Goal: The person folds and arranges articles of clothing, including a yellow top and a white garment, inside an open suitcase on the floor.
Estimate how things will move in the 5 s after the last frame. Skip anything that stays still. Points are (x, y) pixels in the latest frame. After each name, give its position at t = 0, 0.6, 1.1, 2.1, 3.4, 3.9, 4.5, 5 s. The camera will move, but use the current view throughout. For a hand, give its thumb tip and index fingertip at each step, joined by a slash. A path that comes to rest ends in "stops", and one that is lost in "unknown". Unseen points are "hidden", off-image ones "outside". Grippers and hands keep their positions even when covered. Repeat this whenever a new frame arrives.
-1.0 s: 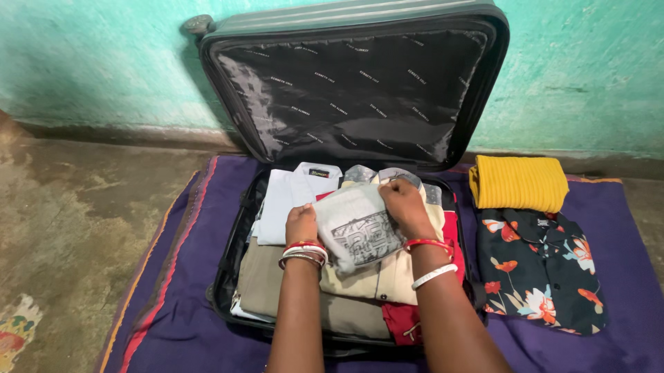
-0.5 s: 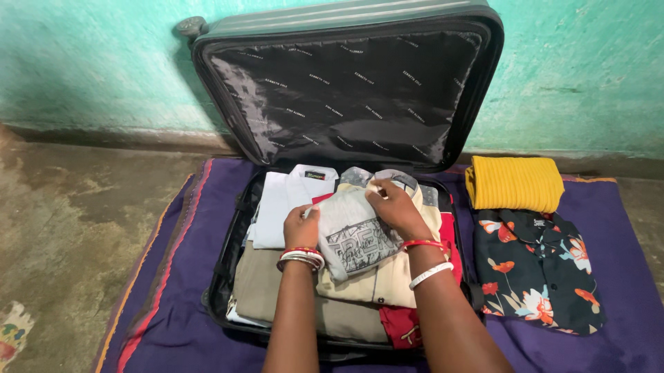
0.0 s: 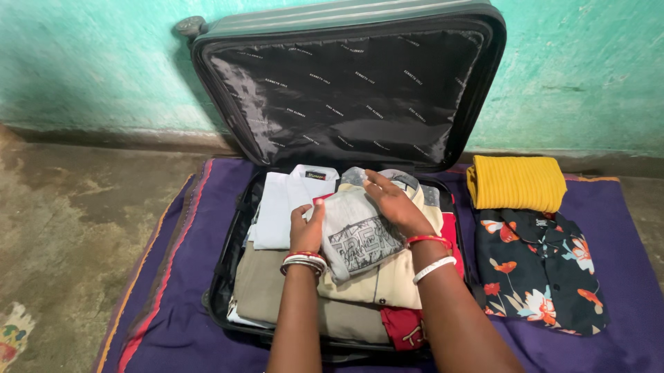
folded light grey printed garment: (358, 232) (368, 235) (374, 240) (358, 235) (357, 214) (359, 216) (365, 222) (368, 219)
left hand: (321, 204)/(312, 209) (348, 215)/(345, 211) (358, 223)/(356, 204) (329, 214)/(314, 209) (334, 224)/(321, 211) (312, 240)/(318, 236) (305, 247)/(313, 244) (342, 205)/(336, 222)
right hand: (369, 185)/(368, 176) (379, 191)/(371, 189) (381, 197)/(377, 190) (364, 195)/(366, 197) (380, 197)/(390, 185) (383, 196)/(388, 187) (383, 203)/(385, 190) (386, 202)/(392, 189)

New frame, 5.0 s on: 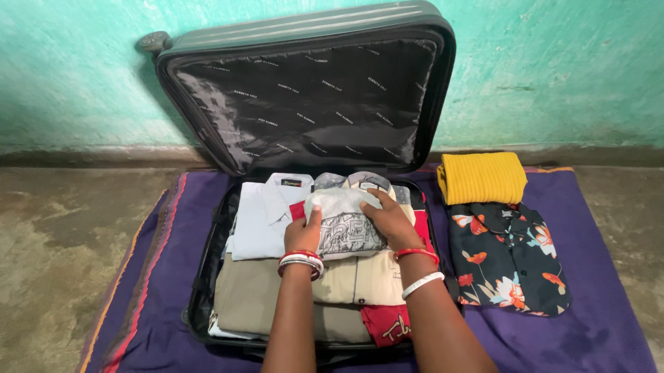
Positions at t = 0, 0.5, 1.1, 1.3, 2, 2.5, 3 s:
folded light grey printed garment: (345, 222) (345, 222) (405, 198) (453, 198) (495, 223) (499, 217) (481, 217)
left hand: (319, 209)/(315, 227) (317, 194)/(303, 209) (381, 168)/(375, 168) (423, 168)/(421, 164) (462, 201)/(459, 197) (492, 205)/(493, 185) (476, 226)/(472, 209)
right hand: (361, 204)/(366, 191) (357, 204)/(371, 194) (427, 177)/(430, 167) (479, 179)/(480, 170) (524, 213)/(532, 200) (505, 215)/(510, 200) (481, 223)/(483, 207)

